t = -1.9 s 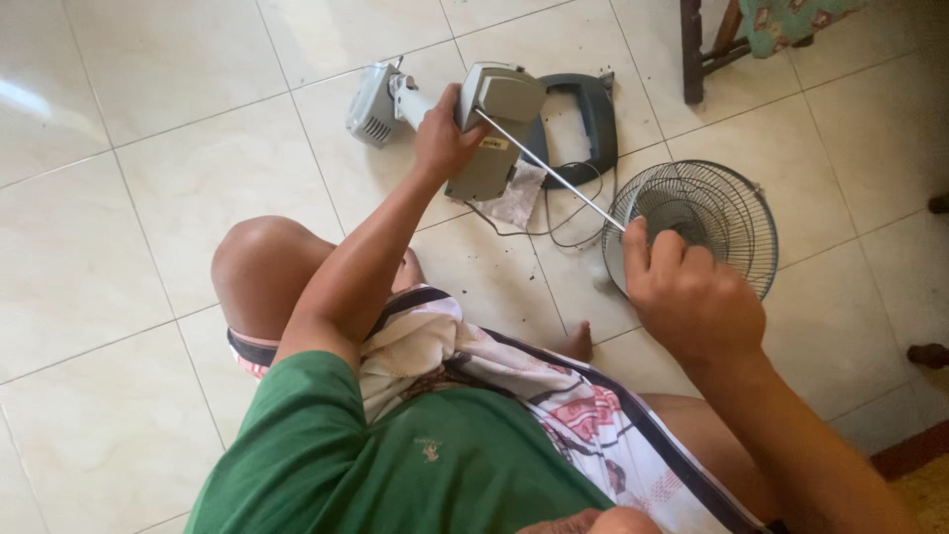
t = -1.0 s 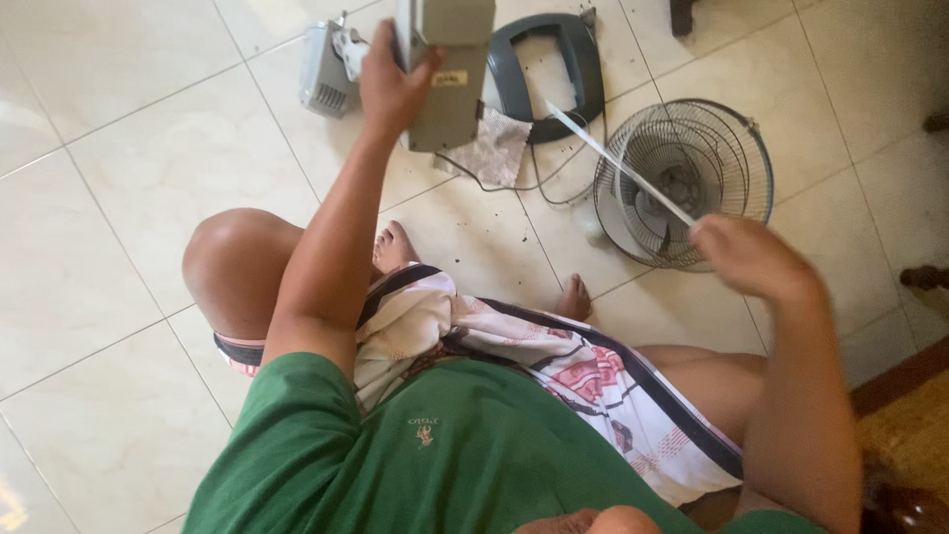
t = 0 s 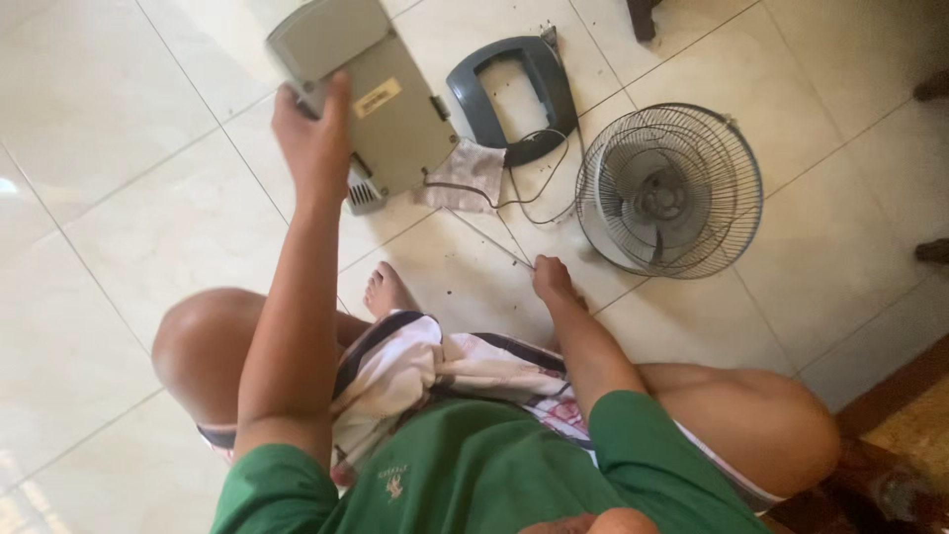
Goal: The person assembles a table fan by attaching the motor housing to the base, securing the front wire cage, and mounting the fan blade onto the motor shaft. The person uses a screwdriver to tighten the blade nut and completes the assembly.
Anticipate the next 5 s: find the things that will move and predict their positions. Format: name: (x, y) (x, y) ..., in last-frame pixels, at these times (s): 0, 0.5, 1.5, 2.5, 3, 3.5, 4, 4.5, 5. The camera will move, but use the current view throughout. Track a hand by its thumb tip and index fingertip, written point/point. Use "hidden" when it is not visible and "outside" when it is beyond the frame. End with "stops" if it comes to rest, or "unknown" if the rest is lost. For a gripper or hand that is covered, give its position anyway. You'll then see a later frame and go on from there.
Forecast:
light gray fan stand with motor housing: (374, 104) (333, 87) (318, 76) (351, 107) (359, 92) (356, 76) (362, 80) (413, 125) (412, 146)
dark gray plastic fan base: (513, 99) (513, 99) (514, 94) (535, 113) (524, 195) (455, 189) (447, 78) (370, 130) (384, 149)
long screwdriver with orange handle: (501, 248) (517, 261) stops
left hand: (339, 75)/(327, 85) (296, 69)/(292, 79) (282, 51)/(267, 60) (299, 64)/(292, 90) (279, 53)/(283, 71) (280, 37)/(278, 73) (325, 48)/(313, 85) (349, 122)/(348, 128) (340, 147)/(354, 140)
right hand: (535, 268)/(537, 266) (575, 127)/(585, 140) (541, 128)/(585, 107) (579, 143)/(603, 116) (555, 199)/(578, 184) (511, 203)/(504, 192) (469, 171)/(509, 131) (388, 256)/(383, 205) (343, 277)/(314, 209)

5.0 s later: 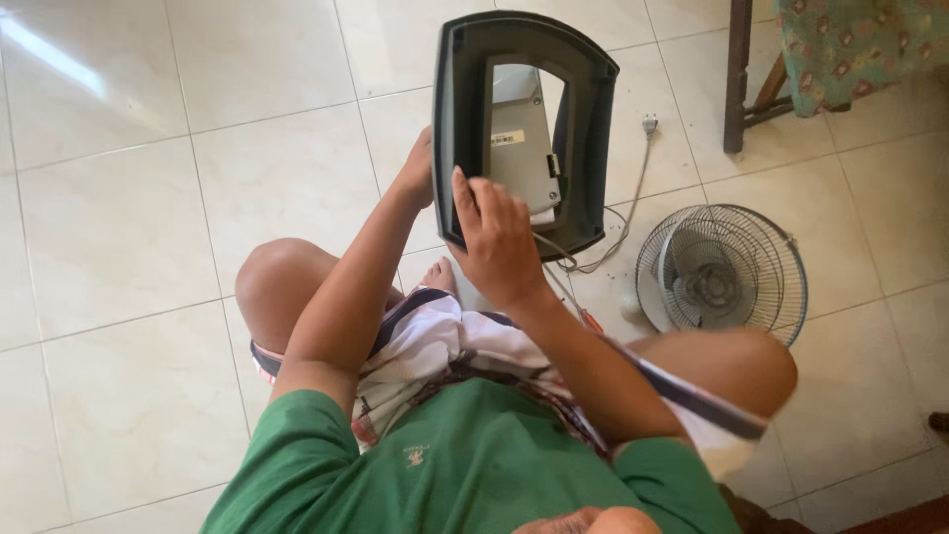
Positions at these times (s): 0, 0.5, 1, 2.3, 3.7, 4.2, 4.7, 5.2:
light gray fan stand with motor housing: (516, 153) (488, 138) (487, 123) (513, 138) (514, 138) (531, 145) (544, 127) (530, 108)
dark gray plastic fan base: (523, 136) (505, 126) (518, 153) (532, 111) (523, 114) (538, 123) (538, 103) (513, 84)
left hand: (459, 137)/(470, 135) (443, 102)/(439, 89) (488, 122)/(458, 91) (444, 98)/(469, 124) (444, 94)/(477, 116) (442, 100)/(485, 114) (532, 200)/(515, 169) (533, 176)/(527, 168)
right hand: (447, 232)/(456, 166) (482, 171)/(492, 125) (460, 187)/(495, 109) (611, 126)/(596, 107) (546, 243)/(559, 189) (545, 216)/(522, 195) (552, 196)/(528, 171) (532, 176)/(517, 150)

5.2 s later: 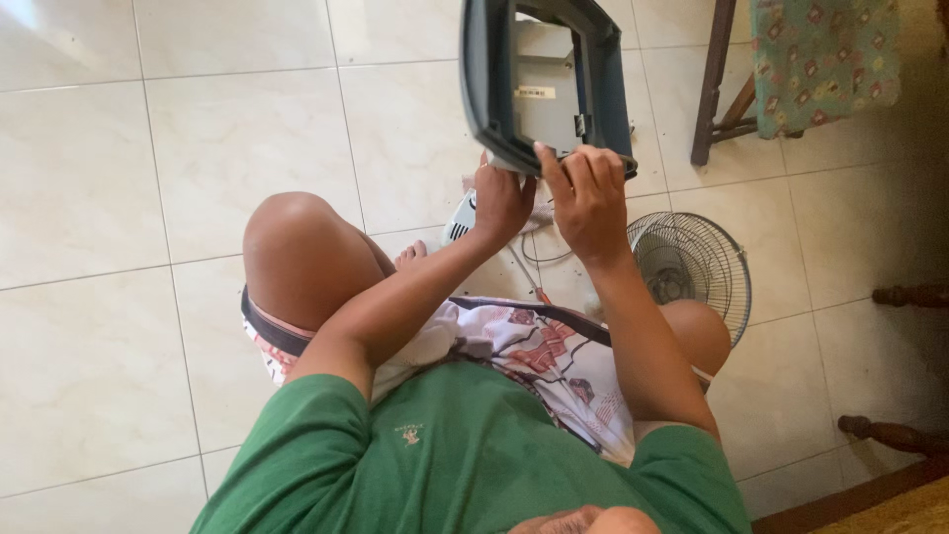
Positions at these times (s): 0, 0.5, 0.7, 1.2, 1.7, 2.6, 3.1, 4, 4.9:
dark gray plastic fan base: (546, 77) (561, 82) (564, 78) (573, 82) (572, 82) (576, 75) stops
left hand: (532, 175)/(527, 165) (533, 183)/(529, 164) (534, 185)/(530, 164) (534, 188)/(531, 172) stops
right hand: (547, 171)/(539, 143) (559, 182)/(535, 151) (557, 173)/(533, 138) (573, 156)/(545, 119) (565, 167)/(537, 128) (556, 159)/(540, 131) (558, 166)/(545, 133) (570, 158)/(552, 128) (571, 155)/(550, 118)

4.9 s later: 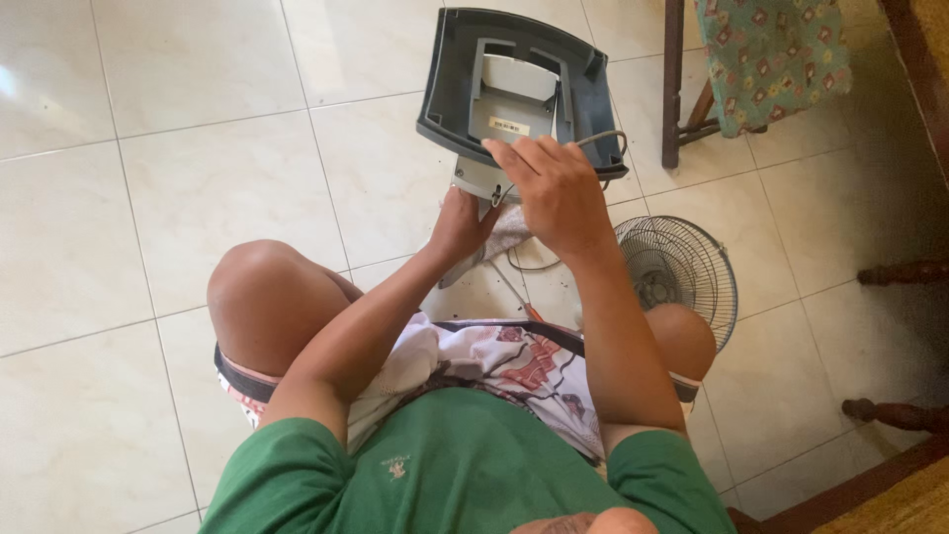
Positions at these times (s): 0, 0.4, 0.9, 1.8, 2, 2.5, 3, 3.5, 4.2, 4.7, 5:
light gray fan stand with motor housing: (507, 128) (509, 127) (509, 134) (514, 142) (513, 144) (511, 144) (510, 146) (502, 151) (510, 150) (505, 142) (498, 145)
dark gray plastic fan base: (519, 95) (518, 100) (518, 106) (527, 114) (523, 116) (520, 116) (519, 115) (514, 127) (516, 120) (516, 105) (516, 101)
right hand: (518, 172)/(492, 139) (519, 174)/(490, 138) (514, 184)/(492, 148) (510, 182)/(498, 153) (511, 197)/(494, 167) (494, 214)/(498, 168) (525, 194)/(509, 165) (493, 220)/(470, 187) (506, 211)/(478, 176) (517, 182)/(483, 150) (524, 176)/(497, 151)

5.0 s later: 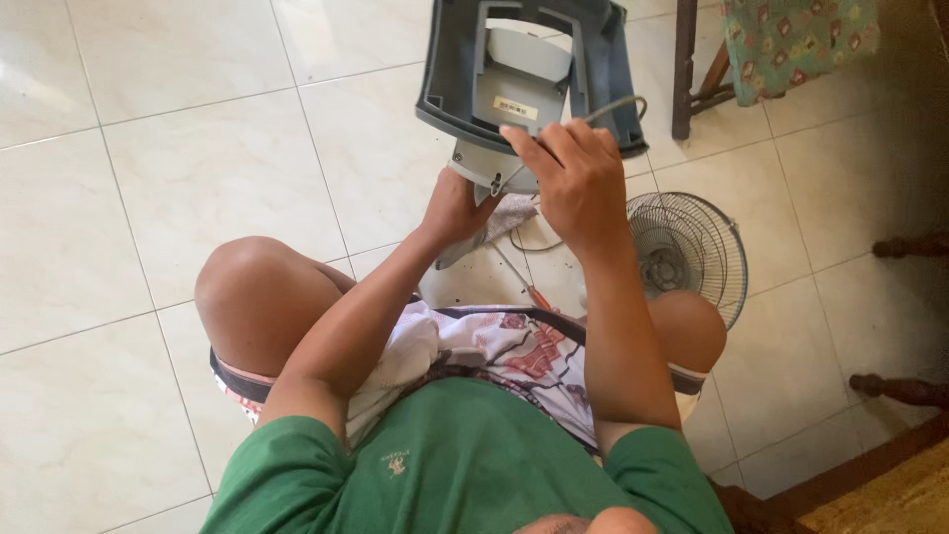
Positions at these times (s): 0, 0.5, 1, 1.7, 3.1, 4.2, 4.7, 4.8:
light gray fan stand with motor housing: (509, 116) (508, 118) (506, 115) (507, 120) (500, 174) (504, 193) (504, 184) (501, 186)
dark gray plastic fan base: (528, 68) (532, 73) (528, 75) (524, 87) (504, 153) (506, 177) stops
left hand: (500, 192)/(494, 167) (497, 192)/(490, 168) (498, 193)/(491, 171) (501, 197)/(496, 174) (427, 204)/(438, 195) (417, 223)/(440, 218) (456, 242)/(440, 225) (458, 246)/(445, 228)
right hand: (536, 153)/(507, 125) (537, 150)/(520, 122) (523, 154)/(506, 119) (514, 172)/(498, 143) (510, 272)/(510, 245) (563, 259)/(548, 243) (545, 257)/(530, 244) (540, 257)/(530, 247)

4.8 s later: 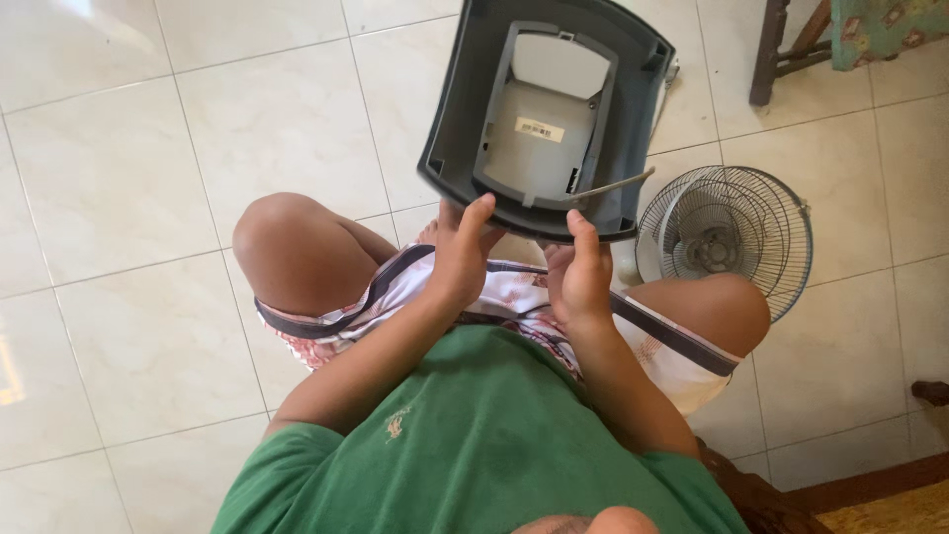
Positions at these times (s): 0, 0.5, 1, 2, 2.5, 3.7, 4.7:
light gray fan stand with motor housing: (538, 133) (538, 138) (532, 133) (528, 121) (547, 143) (552, 159) (571, 95)
dark gray plastic fan base: (547, 114) (545, 120) (535, 120) (529, 112) (552, 129) (557, 143) (560, 91)
left hand: (485, 201)/(475, 180) (487, 224)/(485, 223) (482, 220)/(477, 211) (493, 217)/(484, 201) (500, 233)/(488, 210) (500, 248)/(491, 226) (541, 167)/(539, 159)
right hand: (577, 217)/(567, 205) (574, 229)/(578, 212) (605, 215)/(648, 195) (549, 213)/(552, 207) (626, 175)/(634, 157) (541, 294)/(573, 226) (505, 203)/(516, 199)

